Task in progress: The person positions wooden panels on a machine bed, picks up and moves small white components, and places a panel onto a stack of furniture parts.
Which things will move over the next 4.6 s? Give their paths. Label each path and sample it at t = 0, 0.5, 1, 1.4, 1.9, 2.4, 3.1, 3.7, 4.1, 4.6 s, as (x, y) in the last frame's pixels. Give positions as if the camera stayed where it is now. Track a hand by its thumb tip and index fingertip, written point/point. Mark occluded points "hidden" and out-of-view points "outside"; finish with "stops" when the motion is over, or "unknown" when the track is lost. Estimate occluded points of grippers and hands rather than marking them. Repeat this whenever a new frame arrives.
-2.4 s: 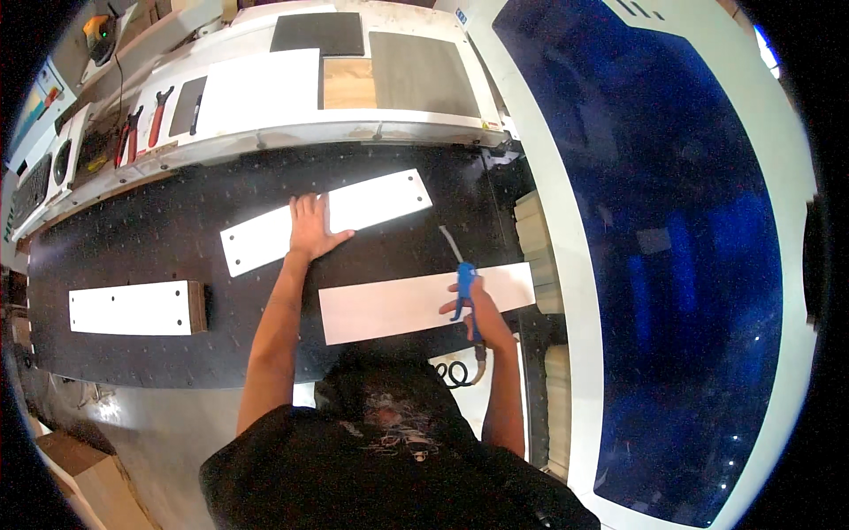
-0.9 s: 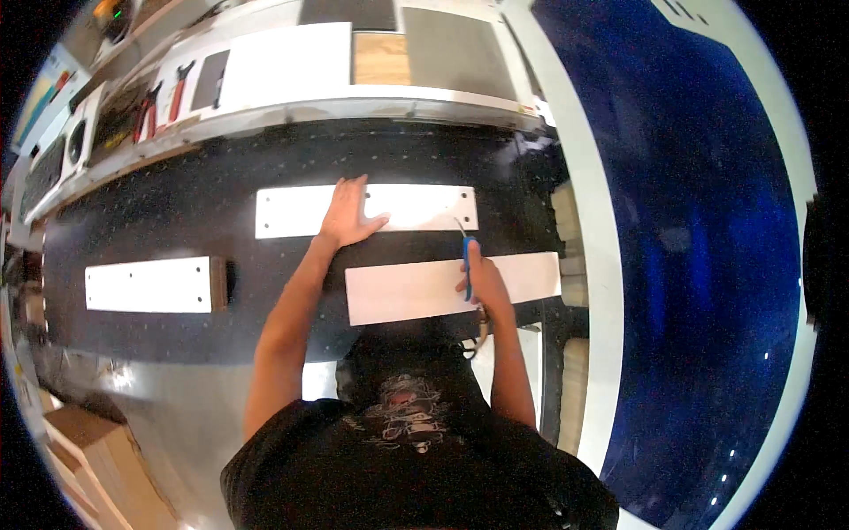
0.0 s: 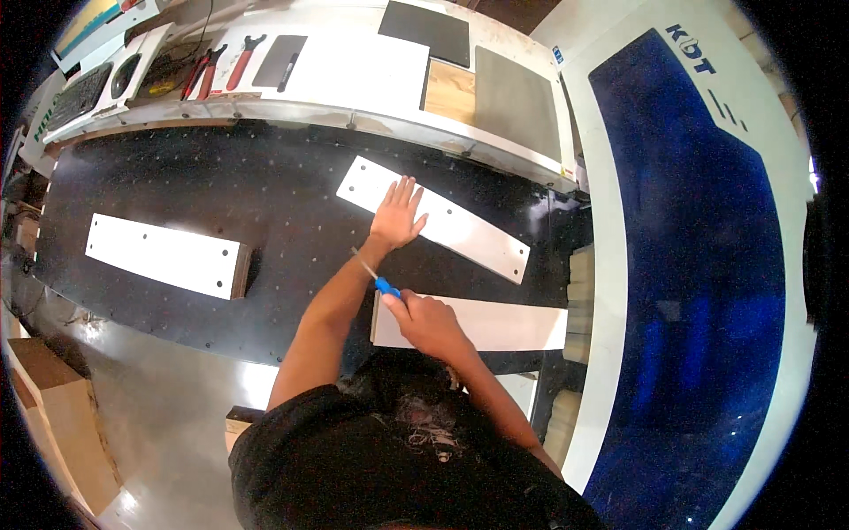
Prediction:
blue air blow gun: (386, 288) (394, 266) (511, 327) (518, 381) (540, 406) (553, 373) (562, 378) stops
white panel with drilled holes: (435, 217) (446, 220) (450, 223) (441, 234) (376, 245) (363, 246) (396, 248) (439, 251) (430, 288) (214, 272)
left hand: (426, 216)/(420, 188) (436, 220)/(434, 194) (434, 218)/(430, 187) (417, 218)/(414, 196) (349, 245)/(346, 225) (327, 260)/(311, 237) (330, 276)/(309, 250) (339, 241)/(326, 238) (277, 289)/(284, 274) (276, 320)/(280, 299)
right hand: (389, 299)/(408, 312) (392, 277)/(409, 289) (519, 327)/(502, 351) (536, 388)/(510, 399) (548, 405)/(523, 417) (554, 363)/(544, 363) (548, 319)/(555, 314) (527, 257)/(525, 266) (539, 287)/(528, 281) (325, 286)/(329, 276)

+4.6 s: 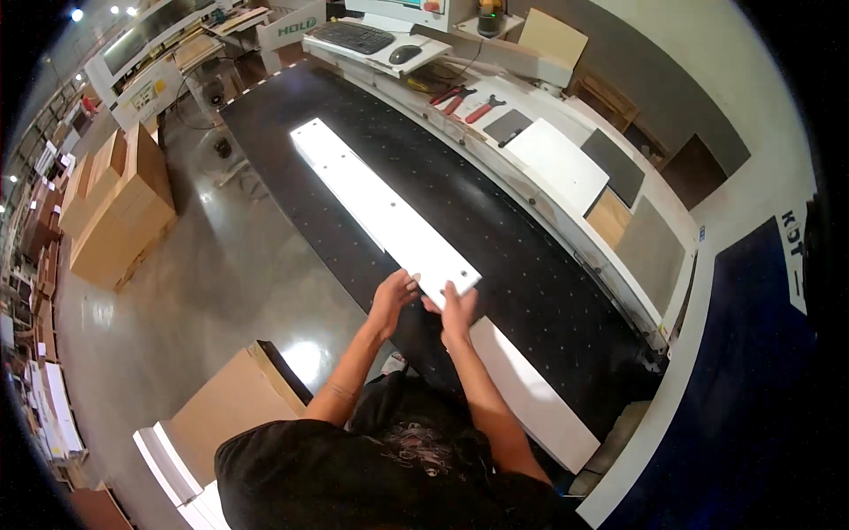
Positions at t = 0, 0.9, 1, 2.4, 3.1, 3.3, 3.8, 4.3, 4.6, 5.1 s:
white panel with drilled holes: (385, 216) (354, 179) stops
plain white panel: (535, 396) (522, 396) (522, 395) (528, 397) (544, 351) (552, 335) (576, 328) (600, 331) (614, 321) (617, 322)
left hand: (404, 272)/(414, 267) (453, 338)/(453, 317) (457, 337)/(457, 315) (417, 269)/(452, 266) (467, 236)/(484, 244) (498, 232)/(499, 239) (539, 272)/(525, 246) (545, 293)/(553, 273) (569, 285)/(570, 264) (575, 290)/(575, 273)
right hand: (450, 282)/(455, 283) (573, 454)/(586, 459) (571, 454)/(584, 459) (581, 505)/(595, 470) (599, 414)/(605, 422) (602, 396)/(614, 404) (621, 377)/(631, 386) (608, 368)/(622, 392) (623, 357)/(631, 372) (614, 345)/(633, 361)

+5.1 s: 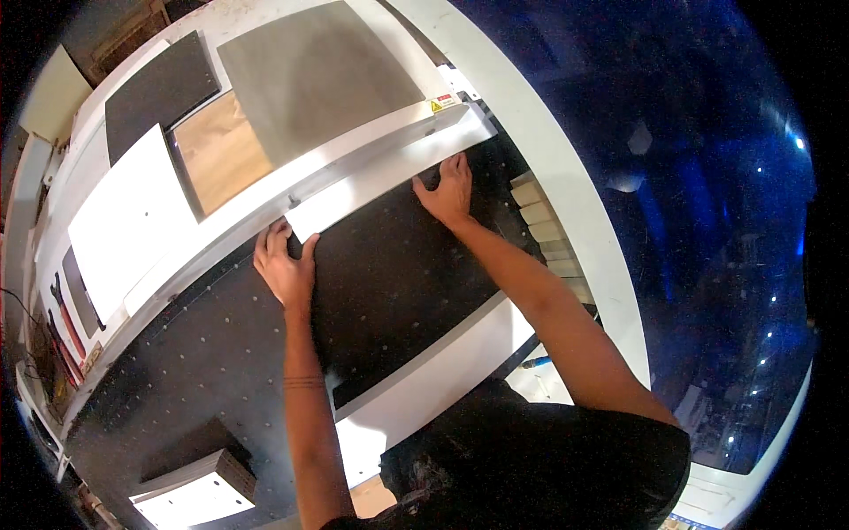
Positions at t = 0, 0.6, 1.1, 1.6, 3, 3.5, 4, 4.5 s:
left hand: (314, 237)/(289, 229) (316, 237)/(293, 242) (317, 255)/(295, 240) (332, 375)/(325, 368) (338, 444)/(313, 430) (339, 482)/(333, 474) outside outside
right hand: (416, 178)/(451, 152) (410, 183)/(452, 152) (408, 182)/(443, 153) (508, 323)/(506, 313) (615, 477)/(615, 475) (484, 416)/(486, 406) (324, 504)/(312, 486) (235, 471)/(233, 448)

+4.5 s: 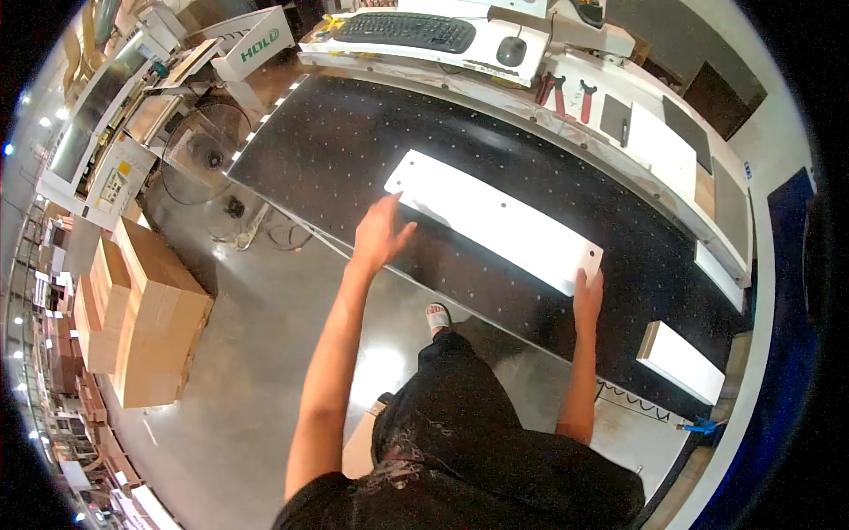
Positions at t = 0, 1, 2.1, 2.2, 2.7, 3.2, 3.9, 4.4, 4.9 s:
white panel with drilled holes: (496, 219) (472, 197) (472, 197) (472, 197) (472, 197) (472, 197) hidden hidden hidden
left hand: (410, 228)/(399, 198) (312, 279)/(310, 276) (209, 322)/(214, 329) (203, 316)/(209, 322) (143, 274)/(148, 275) (145, 254)/(149, 259) (143, 225)/(145, 229) (130, 174)/(132, 174) (130, 138)/(131, 136)
right hand: (583, 269)/(591, 264) (378, 173)/(377, 155) (166, 241)/(167, 239) (153, 240)/(153, 237) (228, 239)/(236, 242) (208, 226)/(208, 232) (141, 140)/(142, 134) (154, 127)/(156, 120) (155, 121)/(158, 117)

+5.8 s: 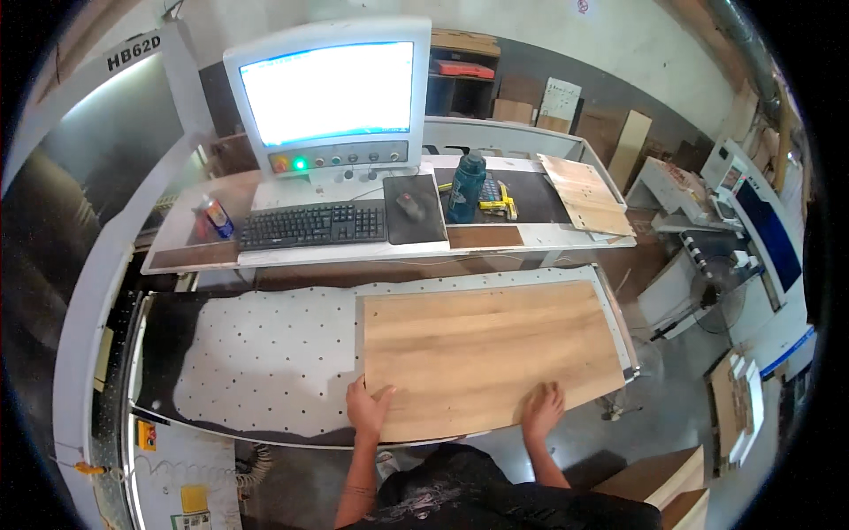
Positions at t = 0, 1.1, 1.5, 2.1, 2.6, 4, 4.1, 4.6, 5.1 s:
large grooved wood-grain panel: (488, 358) (470, 395) (459, 406) (510, 448) (564, 452) (526, 436) (498, 434) (538, 511) (563, 522)
left hand: (394, 392)/(366, 378) (388, 476)/(378, 469) (363, 501)/(365, 496) (386, 513)/(386, 503) (433, 512)/(435, 477) outside/(379, 506) (368, 529)/(363, 504) outside/(425, 521) outside/(425, 518)
right hand: (534, 396)/(552, 385) (472, 461)/(494, 452) (446, 522)/(441, 519) outside (689, 479)/(674, 504) outside outside (653, 517)/outside (680, 503)/(666, 526)

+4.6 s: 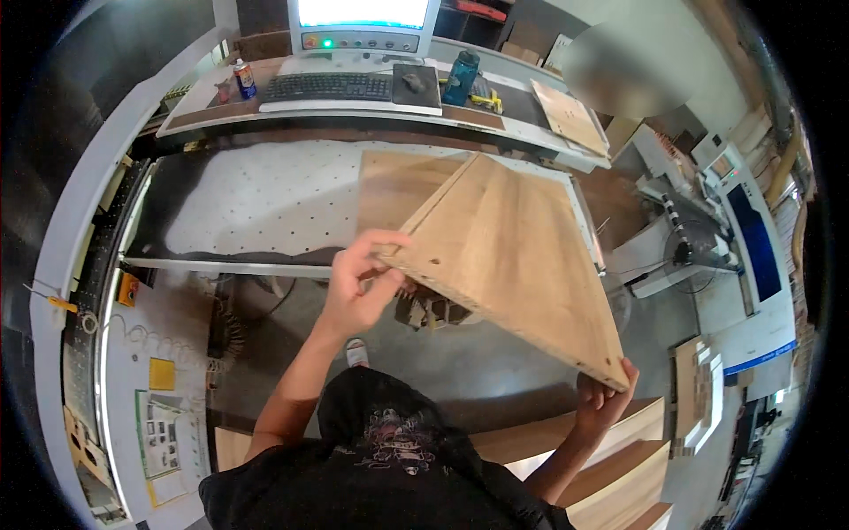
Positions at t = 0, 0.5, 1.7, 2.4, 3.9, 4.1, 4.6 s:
large grooved wood-grain panel: (511, 258) (536, 247) (440, 224) (483, 222) (552, 332) (581, 366) (607, 454)
left hand: (397, 273)/(404, 241) (439, 260)/(410, 192) (287, 255)/(271, 261) (335, 222)/(323, 219) (489, 204)/(475, 205) (528, 223)/(511, 223) (639, 335)/(627, 331)
right hand: (630, 361)/(616, 382) (656, 340)/(647, 364) (503, 286)/(507, 279) (565, 237)/(579, 244) (584, 406)/(563, 414) (610, 438)/(589, 448) outside

